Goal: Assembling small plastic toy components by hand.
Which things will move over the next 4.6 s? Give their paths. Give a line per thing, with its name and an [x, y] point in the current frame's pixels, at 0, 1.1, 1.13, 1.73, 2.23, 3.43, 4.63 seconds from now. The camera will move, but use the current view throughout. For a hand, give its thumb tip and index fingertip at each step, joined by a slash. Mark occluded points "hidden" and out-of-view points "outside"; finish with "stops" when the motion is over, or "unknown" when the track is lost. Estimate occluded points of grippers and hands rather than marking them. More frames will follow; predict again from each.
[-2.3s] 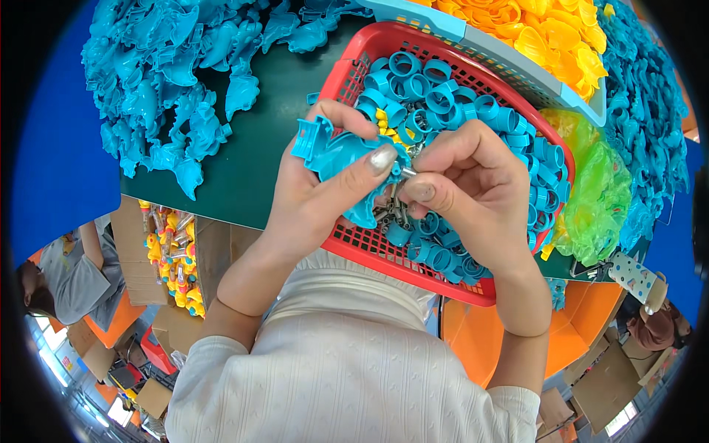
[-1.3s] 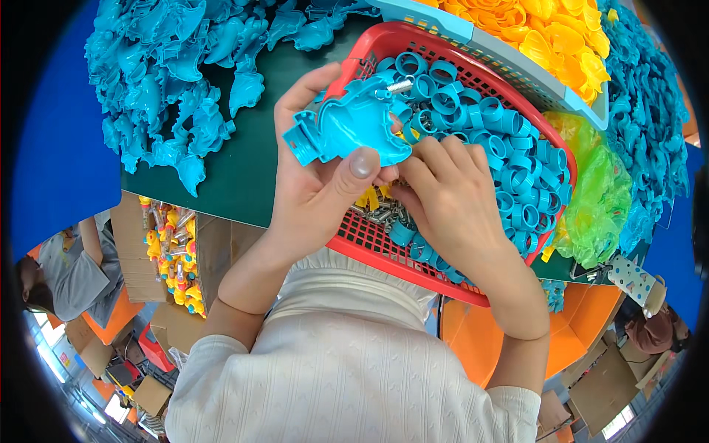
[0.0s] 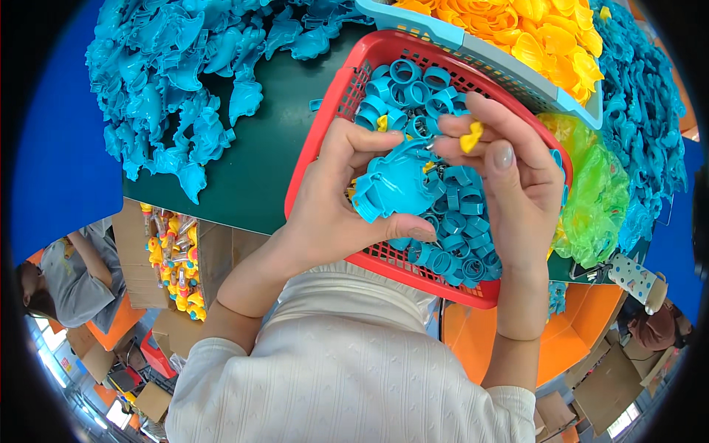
blue toy body half: [397, 183] [380, 187] [379, 187] [383, 193] [342, 134] [372, 181] [395, 187]
small metal pin: [430, 145] [405, 131] [404, 131] [432, 151] [387, 101] [420, 187] hidden
small yellow toy crest: [471, 137] [415, 162] [413, 162] [422, 181] [378, 138] [388, 209] [431, 200]
yellow toy belly shell: hidden hidden hidden hidden hidden [552, 34] [442, 151]
left hand: [425, 239]/[393, 144] [424, 244]/[359, 153] [423, 243]/[357, 153] [411, 253]/[381, 152] [316, 120]/[340, 89] [359, 156]/[387, 145] [411, 250]/[400, 146]
right hand: [484, 157]/[476, 102] [414, 185]/[441, 186] [414, 187]/[439, 185] [421, 196]/[441, 179] [470, 152]/[469, 142] [581, 24]/[544, 11] [468, 148]/[470, 120]

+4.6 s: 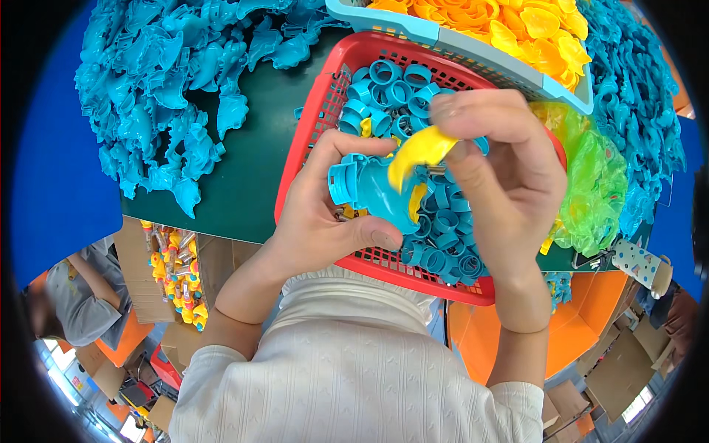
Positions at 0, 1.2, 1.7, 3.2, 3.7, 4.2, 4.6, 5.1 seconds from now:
blue toy body half: [379, 190] [376, 190] [366, 193] [361, 167] [365, 158] [358, 156] [350, 171] [347, 144]
small metal pin: hidden hidden hidden [349, 118] [321, 138] [319, 138] [307, 155] [342, 156]
small yellow toy crest: [417, 202] [394, 210] [385, 210] [377, 149] [364, 132] [361, 127] [357, 145] [370, 123]
yellow toy belly shell: [421, 152] [386, 153] [374, 156] [324, 143] [330, 179] [334, 180] [324, 198] [359, 180]
blue toy body half: hidden hidden hidden hidden [495, 112] [406, 136] [394, 146] [405, 135]
left hand: [398, 252]/[382, 149] [352, 174]/[365, 136] [342, 174]/[359, 136] [320, 144]/[359, 128] [365, 193]/[337, 126] [377, 198]/[354, 118] [357, 233]/[344, 122] [381, 201]/[344, 87]
right hand: [448, 146]/[446, 117] [418, 163]/[418, 146] [397, 176]/[393, 150] [595, 118]/[605, 106] [515, 113]/[527, 80] [412, 196]/[414, 104] [388, 210]/[390, 95] [395, 196]/[412, 88]

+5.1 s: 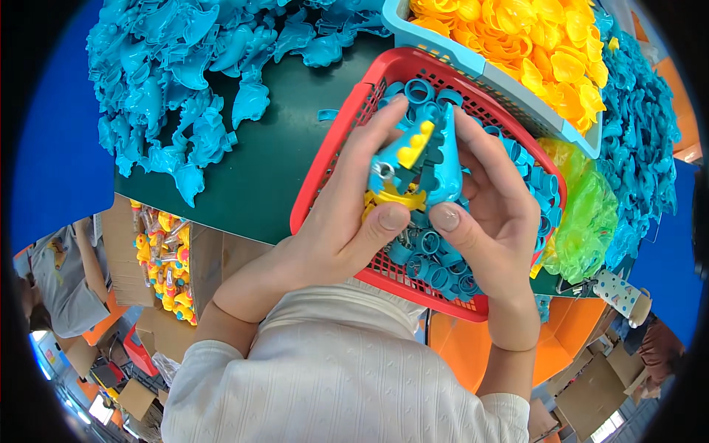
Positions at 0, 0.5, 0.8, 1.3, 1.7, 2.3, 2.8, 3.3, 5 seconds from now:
blue toy body half: [390, 161] [396, 177] [392, 175] [397, 175] [407, 179] [421, 179] [415, 184] [416, 190] [396, 207]
small metal pin: [383, 172] [427, 198] [428, 194] [433, 188] [436, 190] [449, 183] [441, 186] [415, 219] hidden
small yellow toy crest: [415, 144] [427, 157] [422, 153] [426, 151] [431, 153] [440, 154] [432, 161] [441, 184] hidden
yellow toy belly shell: [397, 198] [397, 214] [394, 212] [401, 209] [417, 211] hidden hidden hidden hidden
blue toy body half: [444, 161] [449, 171] [444, 172] [442, 170] [444, 171] [453, 170] [444, 173] [444, 205] [397, 183]
left hand: [419, 222]/[390, 101] [427, 252]/[399, 124] [425, 250]/[392, 124] [423, 247]/[401, 128] [429, 248]/[411, 134] [427, 220]/[423, 133] [423, 221]/[414, 141] [442, 279]/[427, 132] [420, 241]/[422, 156]
right hand: [427, 217]/[455, 116] [442, 230]/[447, 122] [445, 227]/[445, 126] [433, 221]/[443, 129] [438, 223]/[447, 133] [439, 220]/[452, 119] [436, 220]/[443, 120] [413, 261]/[444, 138] [442, 239]/[453, 178]

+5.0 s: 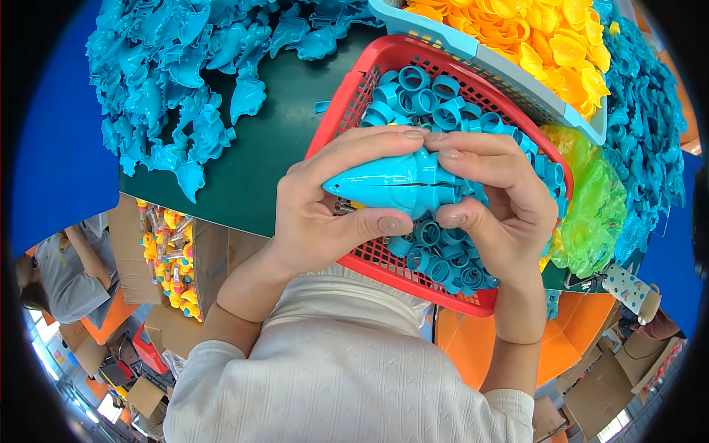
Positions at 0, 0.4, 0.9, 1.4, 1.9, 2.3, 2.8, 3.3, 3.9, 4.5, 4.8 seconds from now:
blue toy body half: [388, 196] [386, 209] [400, 179] [392, 189] [375, 184] [364, 198] [361, 196] [361, 198] [362, 195] [394, 180] [378, 194]
small metal pin: hidden hidden [346, 207] [324, 146] hidden hidden hidden hidden hidden hidden hidden
yellow toy belly shell: hidden hidden [416, 201] [383, 155] [370, 163] [366, 176] [364, 172] [366, 176] [365, 172] [387, 153] [369, 169]
blue toy body half: [388, 172] [386, 187] [429, 159] [404, 127] [404, 165] [400, 187] [398, 187] [400, 190] [400, 188] [417, 165] [405, 169]
left hand: [414, 231]/[413, 143] [408, 265]/[409, 160] [413, 270]/[400, 133] [335, 151]/[368, 110] [372, 186]/[378, 118] [399, 201]/[380, 142] [374, 168]/[363, 135] [383, 173]/[373, 138] [377, 168]/[371, 139] [387, 174]/[384, 98] [388, 184]/[372, 111]
right hand: [436, 228]/[446, 165] [429, 236]/[446, 184] [491, 162]/[468, 148] [445, 196]/[458, 144] [413, 222]/[427, 163] [415, 228]/[409, 162] [387, 240]/[394, 158] [406, 239]/[397, 162] [387, 239]/[393, 159] [418, 208]/[431, 149] [410, 204]/[412, 156]

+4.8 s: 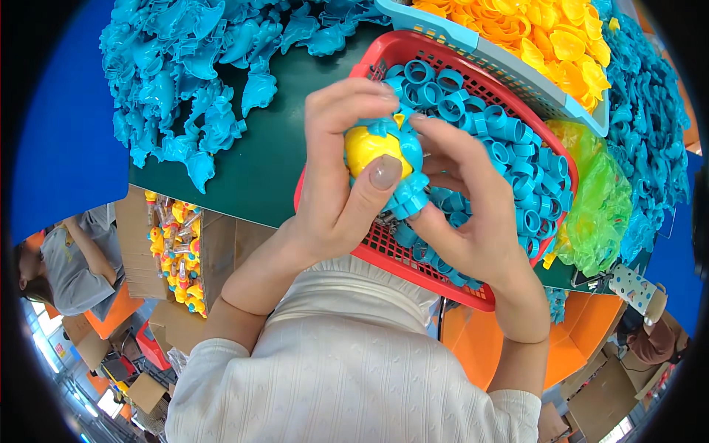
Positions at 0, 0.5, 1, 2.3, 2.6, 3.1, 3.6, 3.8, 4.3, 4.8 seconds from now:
blue toy body half: [382, 177] [379, 172] [375, 182] [396, 165] [381, 170] [377, 170] [388, 178] [382, 175] [394, 172] [407, 169]
small metal pin: hidden [352, 109] [353, 125] [381, 98] [378, 110] [374, 105] [384, 99] [380, 100] [402, 97] [357, 111]
yellow toy belly shell: [373, 153] [372, 150] [369, 168] [404, 147] [390, 155] [393, 152] [411, 160] [404, 156] [420, 151] [414, 140]
blue toy body half: [409, 153] [404, 150] [401, 160] [433, 153] [422, 154] [422, 164] [449, 160] [442, 157] [455, 157] [444, 127]
left hand: [392, 165]/[376, 97] [376, 142]/[361, 69] [409, 168]/[378, 93] [390, 134]/[378, 77] [423, 174]/[396, 100] [401, 132]/[392, 90] [422, 247]/[421, 126] [425, 248]/[410, 124] [422, 224]/[426, 128] [411, 214]/[352, 66]
right hand: [414, 190]/[416, 141] [407, 203]/[418, 151] [415, 223]/[406, 149] [433, 198]/[433, 128] [421, 214]/[427, 146] [403, 218]/[425, 139] [424, 220]/[451, 124] [424, 232]/[441, 132] [430, 220]/[457, 121] [425, 222]/[454, 115]

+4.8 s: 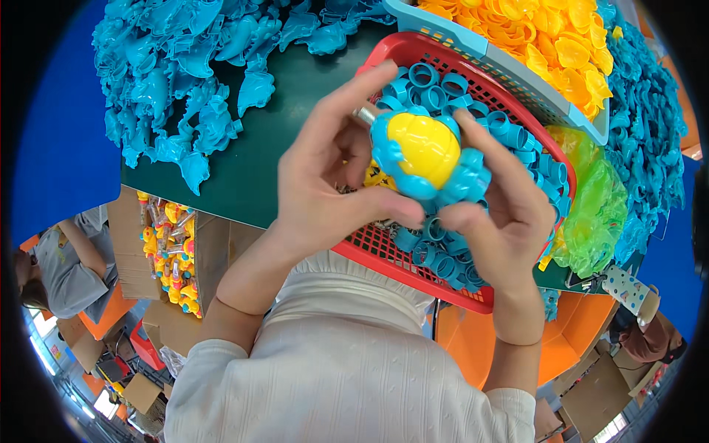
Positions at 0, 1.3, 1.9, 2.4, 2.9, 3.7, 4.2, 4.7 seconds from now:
blue toy body half: [415, 177] [399, 157] [404, 182] [400, 172] [405, 174] [571, 330] hidden hidden
small metal pin: [366, 115] [336, 134] [343, 163] [340, 153] [346, 153] hidden hidden hidden
yellow toy belly shell: [423, 147] [397, 131] [406, 160] [402, 150] [408, 155] hidden hidden hidden
blue toy body half: [454, 135] [416, 108] [419, 129] [414, 121] [421, 124] [574, 325] hidden hidden
blue toy body half: [328, 39] [328, 39] [328, 39] [328, 39] [328, 39] [328, 39] [328, 39] [363, 105]
left hand: [418, 222]/[360, 67] [416, 189]/[387, 99] [425, 223]/[400, 123] [421, 207]/[390, 114] [426, 210]/[405, 112] [286, 99]/[278, 71] [312, 77]/[316, 43] [306, 114]/[313, 110]
right hand: [433, 231]/[463, 123] [457, 173]/[463, 155] [475, 158]/[470, 119] [479, 172]/[477, 123] [452, 189]/[461, 144] [570, 336]/[573, 328] [646, 272]/[655, 253] [511, 178]/[507, 136]

